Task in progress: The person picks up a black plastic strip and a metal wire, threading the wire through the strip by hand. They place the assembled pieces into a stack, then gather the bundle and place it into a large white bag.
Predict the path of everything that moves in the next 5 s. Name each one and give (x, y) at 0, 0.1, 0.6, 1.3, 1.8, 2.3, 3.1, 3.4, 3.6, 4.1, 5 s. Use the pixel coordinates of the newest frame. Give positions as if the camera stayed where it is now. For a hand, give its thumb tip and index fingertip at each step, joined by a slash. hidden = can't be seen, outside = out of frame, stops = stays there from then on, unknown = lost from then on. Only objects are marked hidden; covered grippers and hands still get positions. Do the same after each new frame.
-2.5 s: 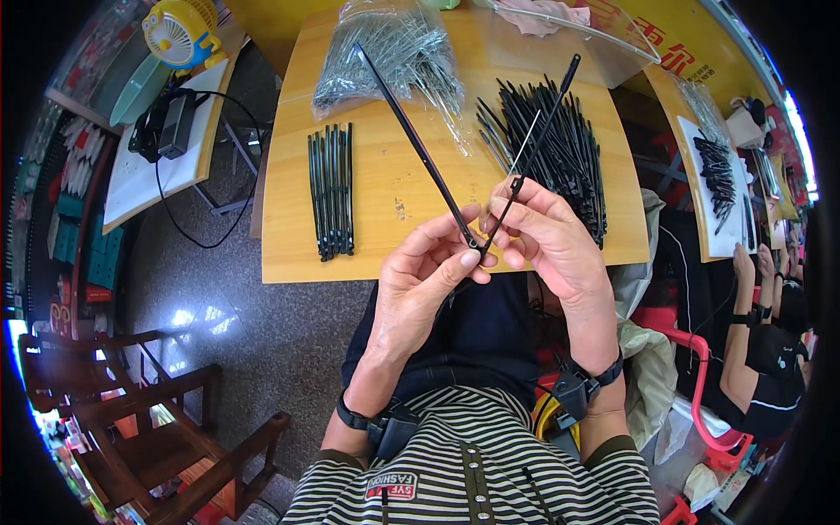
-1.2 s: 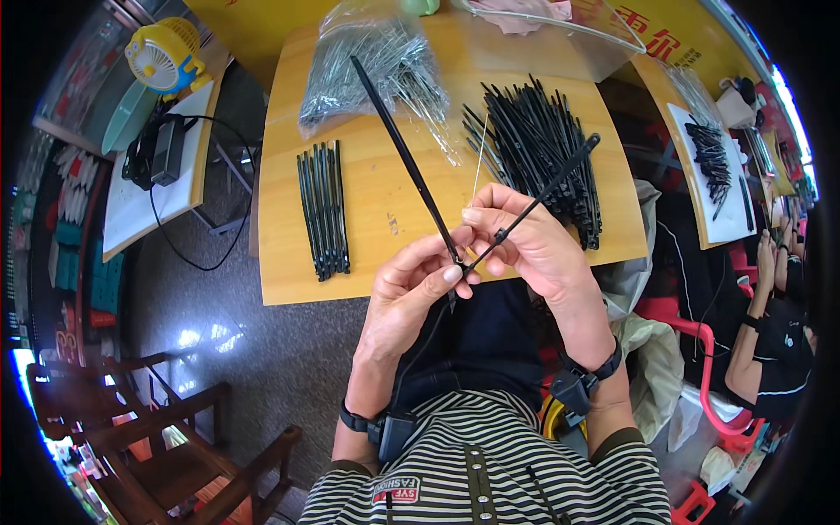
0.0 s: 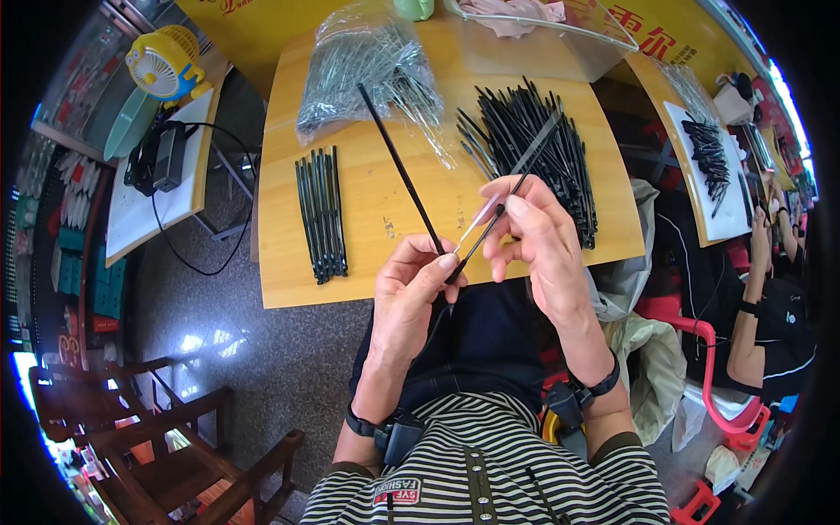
black hinged plastic strip: (412, 190) (430, 187) (441, 191) (456, 196) (454, 198) (310, 205) (301, 216) (301, 229) stops
thin metal wire: (496, 199) (524, 221) (522, 194) (498, 192) (490, 193) hidden hidden hidden hidden hidden hidden
black hinged plastic strip: hidden hidden hidden hidden hidden hidden hidden hidden hidden (548, 193) (565, 163)
left hand: (447, 256)/(446, 248) (453, 260)/(452, 255) (466, 249)/(468, 241) (466, 247)/(473, 243) (461, 248)/(466, 245) (325, 233)/(325, 230) (307, 235)/(295, 222) (393, 233)/(387, 213) (485, 240)/(478, 215) (506, 198)/(488, 168) (509, 193)/(497, 172)
right hand: (528, 192)/(492, 198) (517, 195)/(500, 195) (490, 225)/(486, 215) (483, 230)/(485, 225) (473, 229)/(474, 225) (516, 217)/(523, 197) (530, 240)/(550, 220) (550, 241)/(561, 225) (568, 234)/(573, 224) (589, 239)/(593, 225) (630, 208)/(621, 195)

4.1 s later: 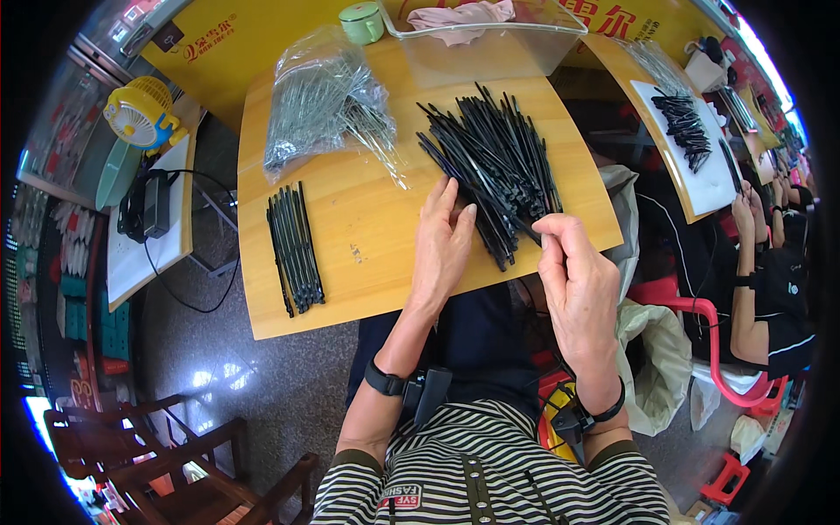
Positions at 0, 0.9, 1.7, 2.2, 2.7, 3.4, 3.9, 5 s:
black hinged plastic strip: (499, 199) (517, 166) (404, 191) (365, 216) (353, 208) (351, 195) (352, 190) (353, 185)
left hand: (469, 208)/(450, 181) (471, 203)/(459, 183) (460, 238)/(459, 229) (409, 244)/(410, 240) (386, 238)/(388, 236) (395, 237)/(390, 221) (397, 235)/(391, 210) (399, 237)/(394, 214)
right hand: (548, 240)/(550, 225) (591, 200)/(580, 188) (483, 221)/(474, 212) (443, 230)/(445, 218) (393, 174)/(400, 167) (373, 163)/(376, 158) (400, 187)/(401, 186) (395, 154)/(400, 155)

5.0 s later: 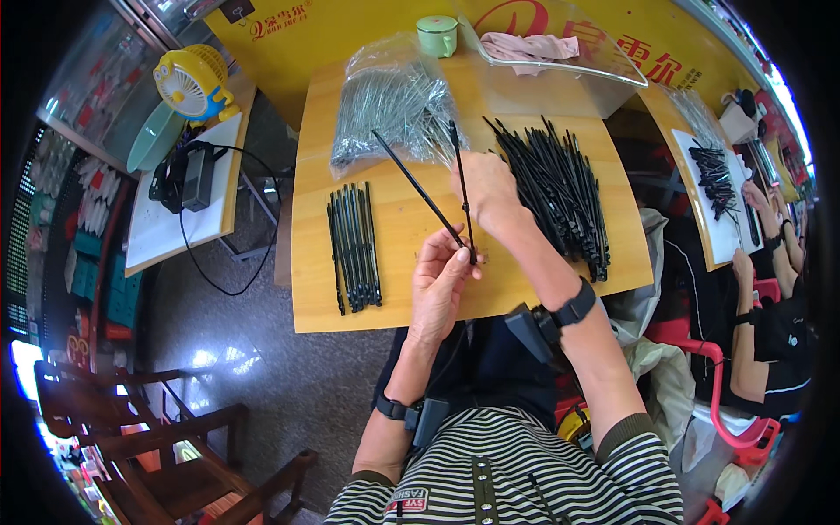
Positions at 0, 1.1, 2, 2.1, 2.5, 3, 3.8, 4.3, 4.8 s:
black hinged plastic strip: (424, 194) hidden (459, 199) (460, 199) (457, 193) (451, 195) (446, 199) (441, 205) (463, 206)
thin metal wire: hidden (501, 191) (544, 192) (547, 193) (539, 193) (535, 199) (525, 203) (536, 209) (542, 211)
right hand: (460, 170)/(464, 171) (517, 222)/(523, 222) (542, 217)/(534, 214) (544, 216)/(536, 214) (535, 223)/(526, 222) (534, 222)/(524, 223) (527, 222)/(517, 222) (533, 221)/(526, 221) (541, 222)/(526, 228)

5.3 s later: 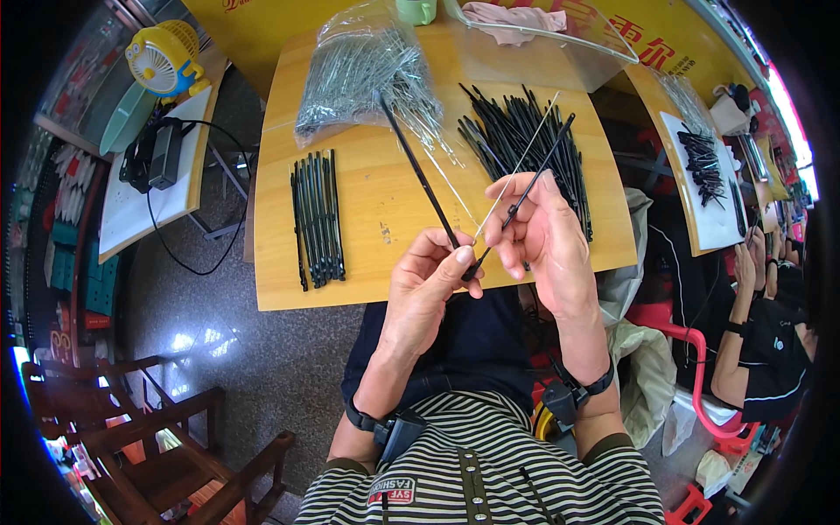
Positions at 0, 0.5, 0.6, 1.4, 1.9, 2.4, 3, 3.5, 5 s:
black hinged plastic strip: (425, 185) (457, 183) (459, 183) (483, 188) (470, 196) (313, 204) (306, 212) hidden hidden
thin metal wire: (513, 175) (520, 178) (530, 186) (512, 180) (498, 192) hidden hidden hidden hidden
thin metal wire: (450, 186) (450, 186) (450, 186) (450, 186) (450, 186) (450, 186) (443, 182) (444, 201) (583, 219)
thin metal wire: hidden hidden hidden hidden hidden hidden (445, 182) (441, 200) (445, 220)
left hand: (463, 251)/(467, 245) (471, 254)/(472, 249) (473, 253)/(473, 248) (482, 241)/(483, 235) (470, 245)/(471, 241) (324, 228)/(322, 225) (315, 229)/(303, 224) (449, 234)/(456, 234) (449, 248)/(441, 257)
right hand: (545, 178)/(498, 199) (524, 190)/(502, 202) (522, 192)/(502, 196) (500, 216)/(498, 212) (480, 225)/(486, 224) (469, 223)/(480, 210) (467, 211)/(477, 210) (468, 239)/(474, 246) (560, 235)/(559, 240)

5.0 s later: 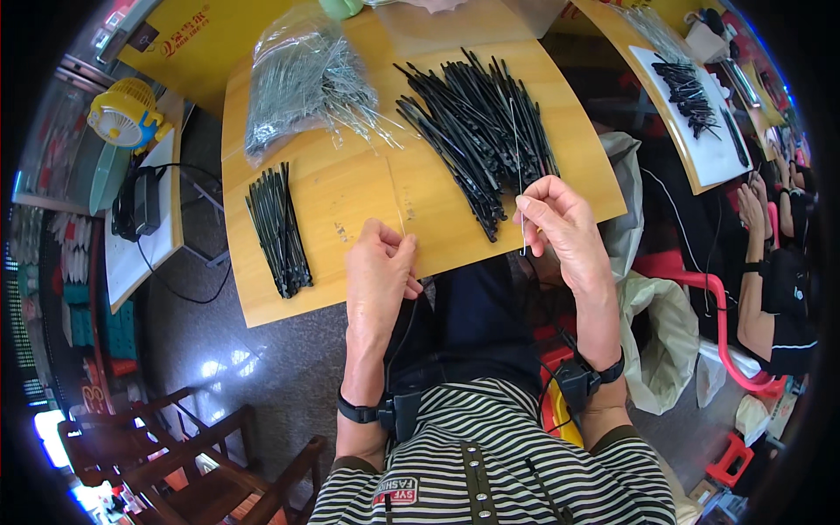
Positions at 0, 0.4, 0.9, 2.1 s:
thin metal wire: (518, 177) (523, 183) (490, 187) (472, 182)
black hinged plastic strip: (453, 171) (453, 171) (440, 170) (456, 201)
left hand: (411, 234)/(405, 245) (473, 199)/(467, 214) (460, 194)/(460, 207) (443, 278)/(449, 255)
right hand: (524, 198)/(526, 203) (523, 207)/(525, 212) (491, 221)/(496, 225) (484, 216)/(480, 220)

